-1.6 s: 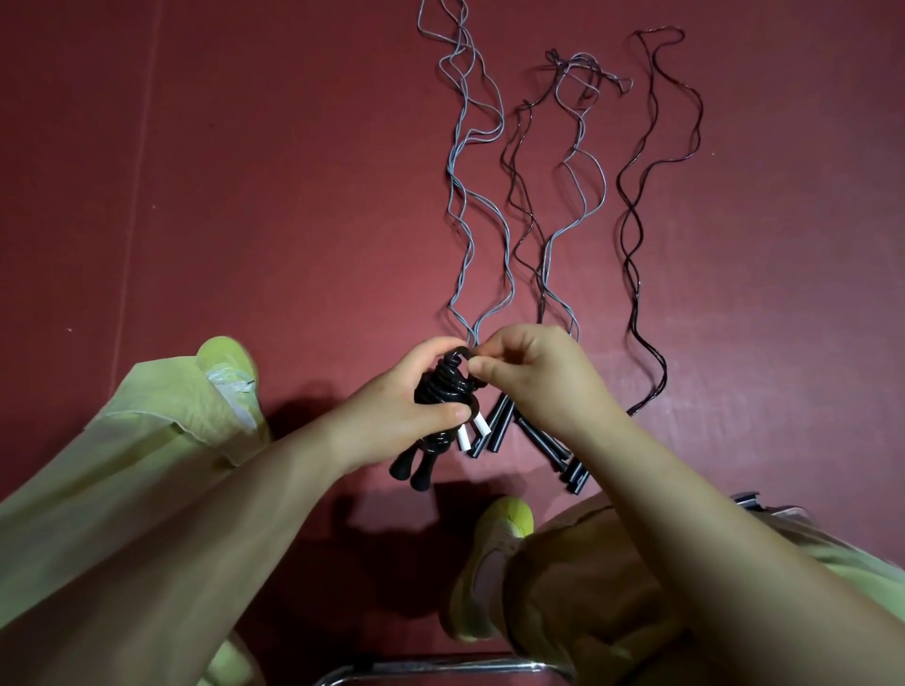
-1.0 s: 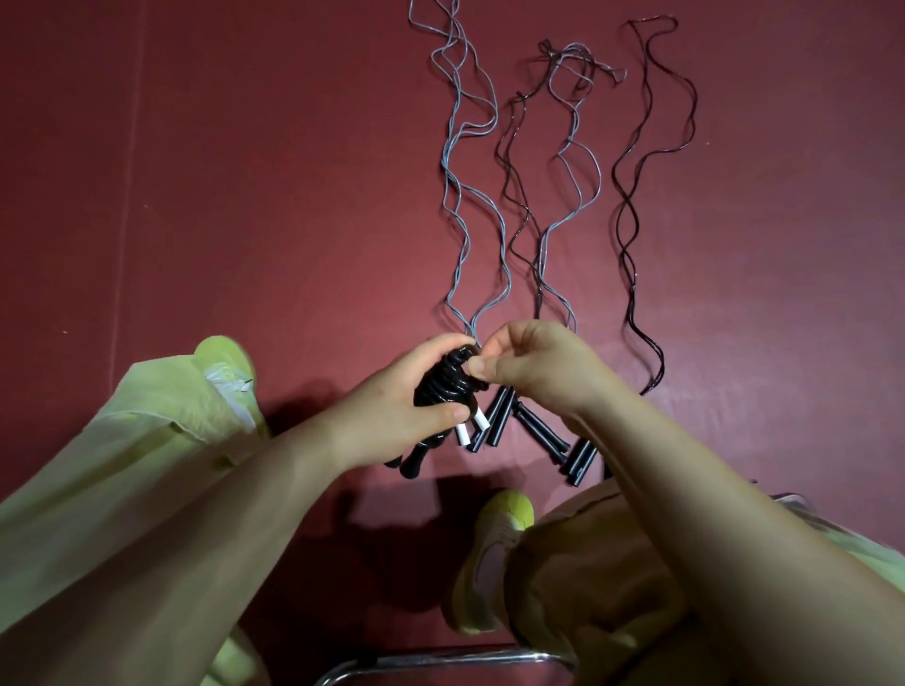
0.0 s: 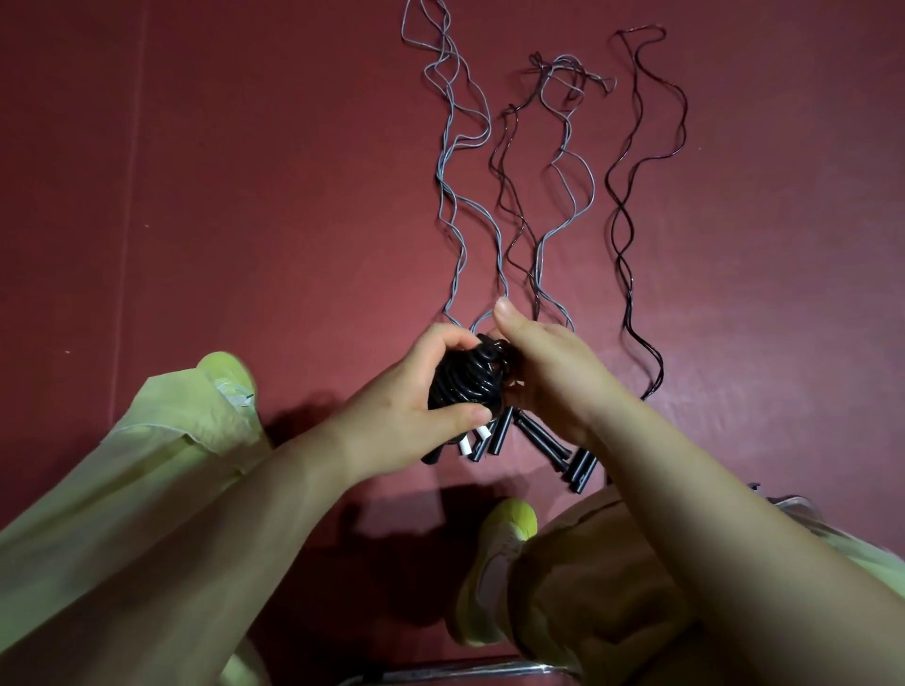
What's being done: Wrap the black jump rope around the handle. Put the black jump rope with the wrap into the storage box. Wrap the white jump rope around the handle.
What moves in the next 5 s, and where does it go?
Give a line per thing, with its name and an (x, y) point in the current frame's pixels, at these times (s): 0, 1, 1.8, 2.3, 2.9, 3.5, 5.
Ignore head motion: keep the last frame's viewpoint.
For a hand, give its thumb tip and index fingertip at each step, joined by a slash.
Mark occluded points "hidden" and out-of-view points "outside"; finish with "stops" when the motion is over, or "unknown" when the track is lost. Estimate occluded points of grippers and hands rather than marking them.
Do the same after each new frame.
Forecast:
coiled black jump rope: (467, 382) (809, 434) (762, 566) hidden hidden hidden hidden
gray jump rope with white handles: (472, 437) (472, 437) (472, 437) (472, 437) (459, 404) (424, 402) (355, 288)
left hand: (489, 410)/(488, 346) (840, 409)/(827, 424) (856, 557)/(796, 538) (691, 315)/(672, 317) (406, 391)/(402, 397) (402, 387)/(409, 397) (413, 244)/(407, 249)
right hand: (483, 307)/(464, 345) (836, 433)/(803, 415) (797, 557)/(776, 557) (740, 350)/(718, 358) (450, 375)/(455, 382) (418, 383)/(424, 391) (483, 227)/(431, 319)

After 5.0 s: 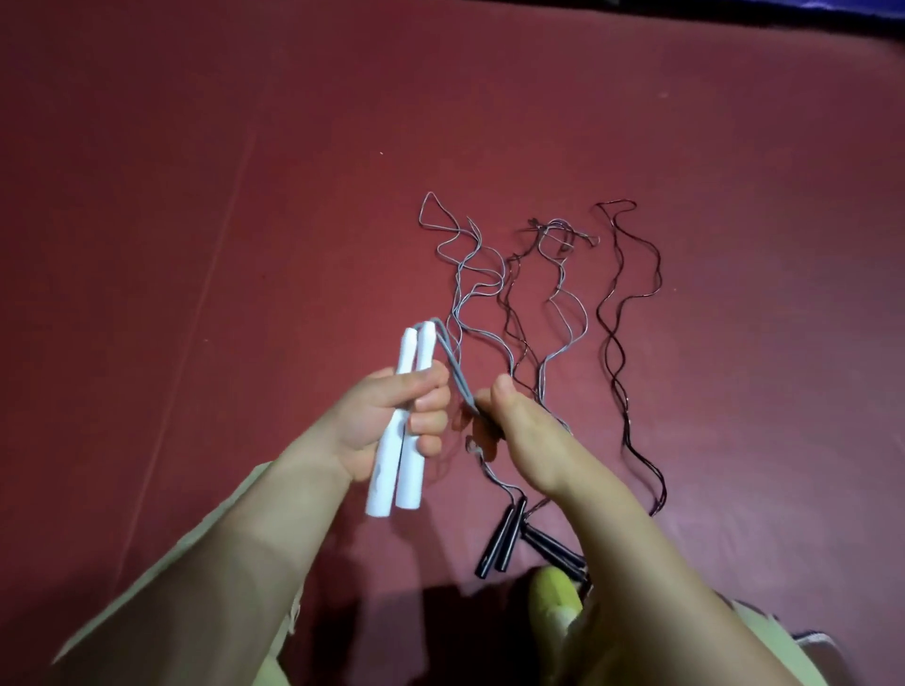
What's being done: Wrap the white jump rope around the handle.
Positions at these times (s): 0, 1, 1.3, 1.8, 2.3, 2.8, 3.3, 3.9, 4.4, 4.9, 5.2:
gray jump rope with white handles: (406, 410) (473, 424) (460, 426) (451, 405) (472, 431) (511, 465) (465, 422) (489, 403) (482, 406) (495, 401) (494, 407)
left hand: (449, 385)/(440, 383) (514, 437)/(512, 432) (508, 431)/(513, 402) (494, 363)/(493, 358) (498, 441)/(489, 441) (544, 478)/(522, 479) (499, 398)/(500, 390) (511, 425)/(503, 431) (475, 419)/(454, 410) (487, 372)/(521, 428) (492, 378)/(510, 438)
right hand: (493, 370)/(452, 432) (521, 355)/(491, 381) (515, 362)/(519, 395) (511, 349)/(512, 405) (506, 419)/(500, 421) (494, 416)/(527, 416) (516, 344)/(499, 393) (533, 348)/(530, 386) (500, 375)/(509, 405) (518, 344)/(496, 386) (511, 354)/(491, 396)

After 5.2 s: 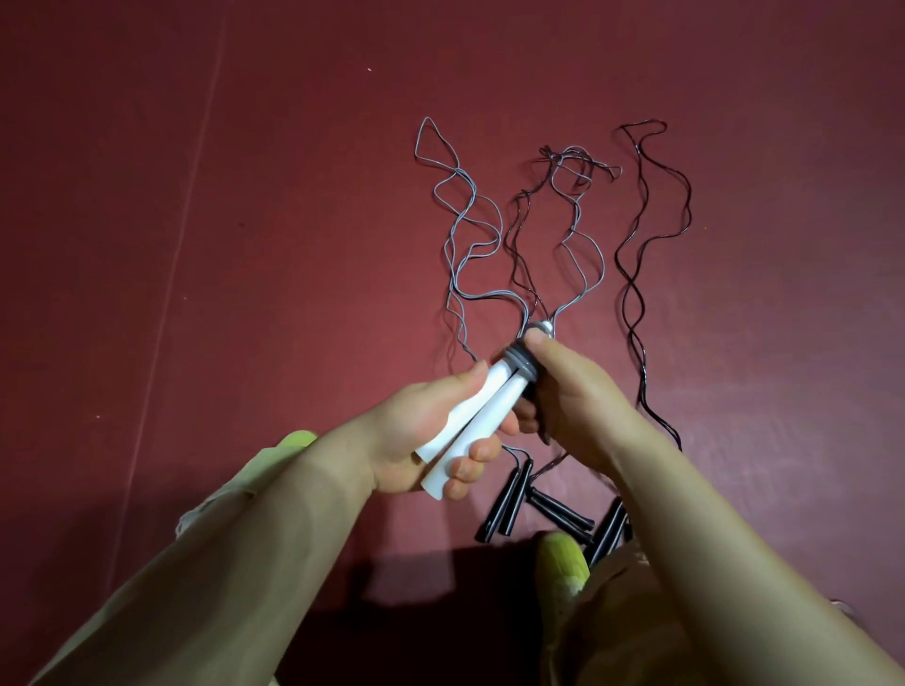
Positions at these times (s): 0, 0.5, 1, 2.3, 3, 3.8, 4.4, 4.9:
gray jump rope with white handles: (495, 392) (483, 388) (489, 381) (479, 368) (498, 367) (476, 377) (503, 366) (487, 359)
left hand: (492, 362)/(513, 435) (488, 363)/(488, 414) (492, 400)/(465, 378) (480, 369)/(446, 382) (475, 343)/(502, 430) (478, 375)/(441, 385) (470, 353)/(509, 446) (472, 350)/(464, 407)
right hand: (516, 329)/(491, 377) (515, 338)/(510, 416) (504, 342)/(511, 402) (515, 320)/(491, 389) (522, 328)/(518, 374) (499, 335)/(491, 396) (521, 341)/(512, 370) (506, 336)/(503, 402)

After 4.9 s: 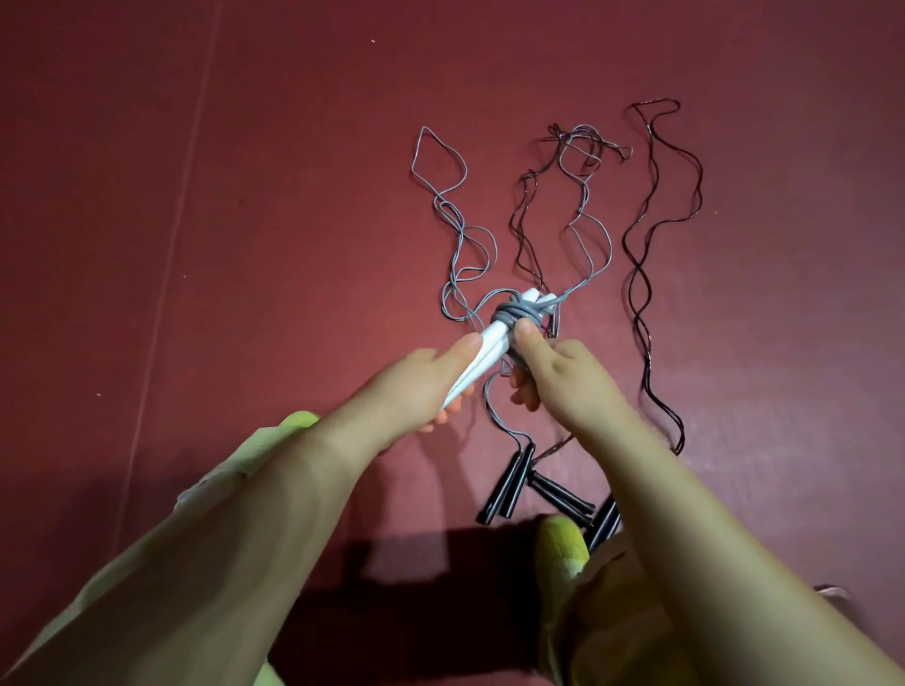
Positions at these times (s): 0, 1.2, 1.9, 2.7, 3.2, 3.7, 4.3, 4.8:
gray jump rope with white handles: (495, 339) (503, 351) (492, 360) (513, 359) (509, 357) (533, 358) (506, 346) (505, 356)
left hand: (479, 330)/(470, 389) (486, 337)/(500, 392) (497, 388)/(452, 377) (508, 349)/(506, 408) (512, 363)/(469, 383) (496, 327)/(568, 436) (487, 340)/(496, 400) (503, 375)/(467, 377)
right hand: (515, 316)/(511, 384) (524, 321)/(515, 386) (511, 315)/(540, 383) (545, 317)/(517, 365) (518, 307)/(525, 385) (554, 312)/(519, 350) (539, 309)/(535, 382) (508, 314)/(519, 380)

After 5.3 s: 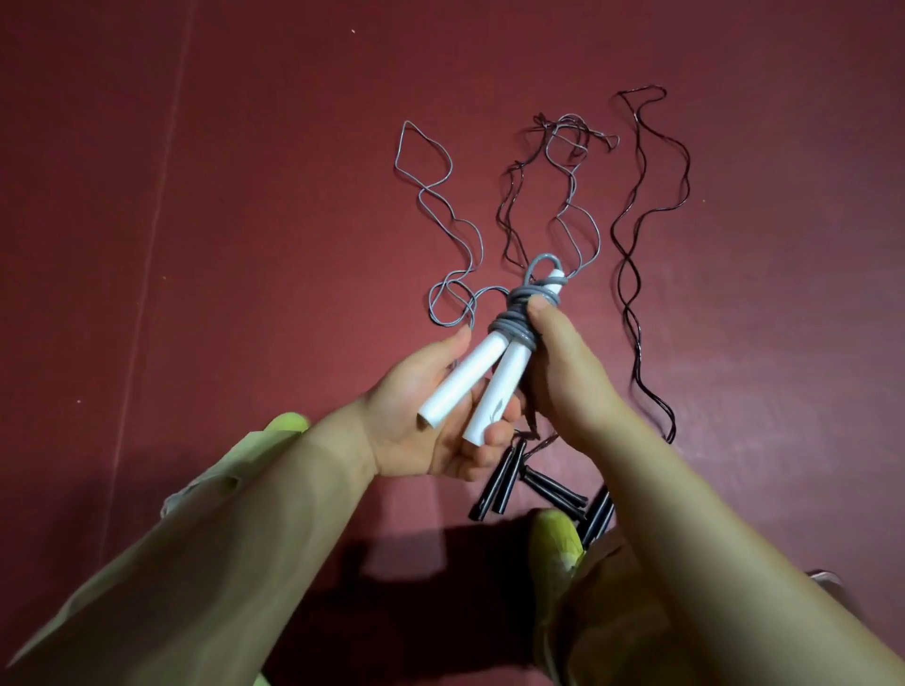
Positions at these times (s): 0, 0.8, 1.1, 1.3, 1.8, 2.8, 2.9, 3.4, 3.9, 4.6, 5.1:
gray jump rope with white handles: (509, 341) (487, 337) (490, 350) (504, 346) (495, 348) (494, 342) (495, 342) (517, 314) (512, 328) (535, 347) (529, 326)
left hand: (476, 326)/(514, 413) (478, 338)/(436, 380) (501, 373)/(456, 383) (479, 339)/(503, 410) (468, 341)/(493, 415) (487, 353)/(454, 374) (489, 361)/(455, 376) (478, 318)/(529, 388) (487, 326)/(506, 393) (535, 374)/(499, 386) (491, 328)/(520, 403)
right hand: (505, 293)/(492, 343) (509, 304)/(484, 383) (501, 311)/(504, 374) (517, 309)/(518, 357) (513, 310)/(492, 381) (508, 309)/(500, 383) (505, 310)/(501, 382) (535, 292)/(533, 341) (527, 305)/(525, 373) (520, 321)/(527, 396) (530, 310)/(520, 363)

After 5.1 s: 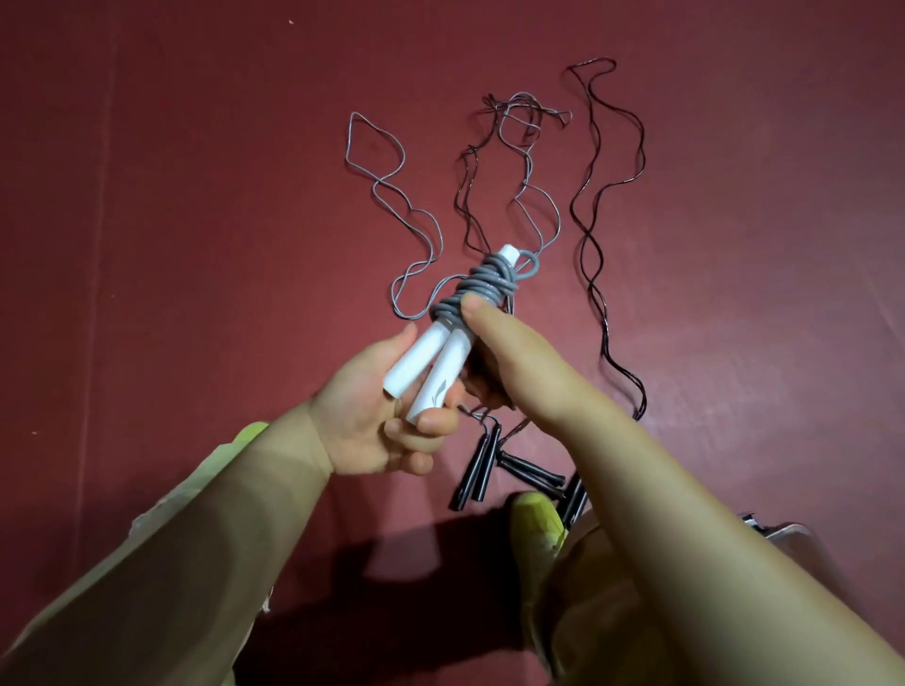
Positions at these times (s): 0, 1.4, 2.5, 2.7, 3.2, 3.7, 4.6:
left hand: (422, 319)/(453, 394) (441, 343)/(417, 367) (410, 313)/(446, 384) (408, 310)/(444, 378) (425, 328)/(398, 375) (460, 395)/(457, 399) (437, 349)/(465, 410)
right hand: (457, 298)/(456, 352) (445, 307)/(438, 374) (462, 301)/(460, 359) (454, 299)/(471, 356) (453, 302)/(437, 370) (467, 312)/(473, 347) (460, 309)/(465, 380)

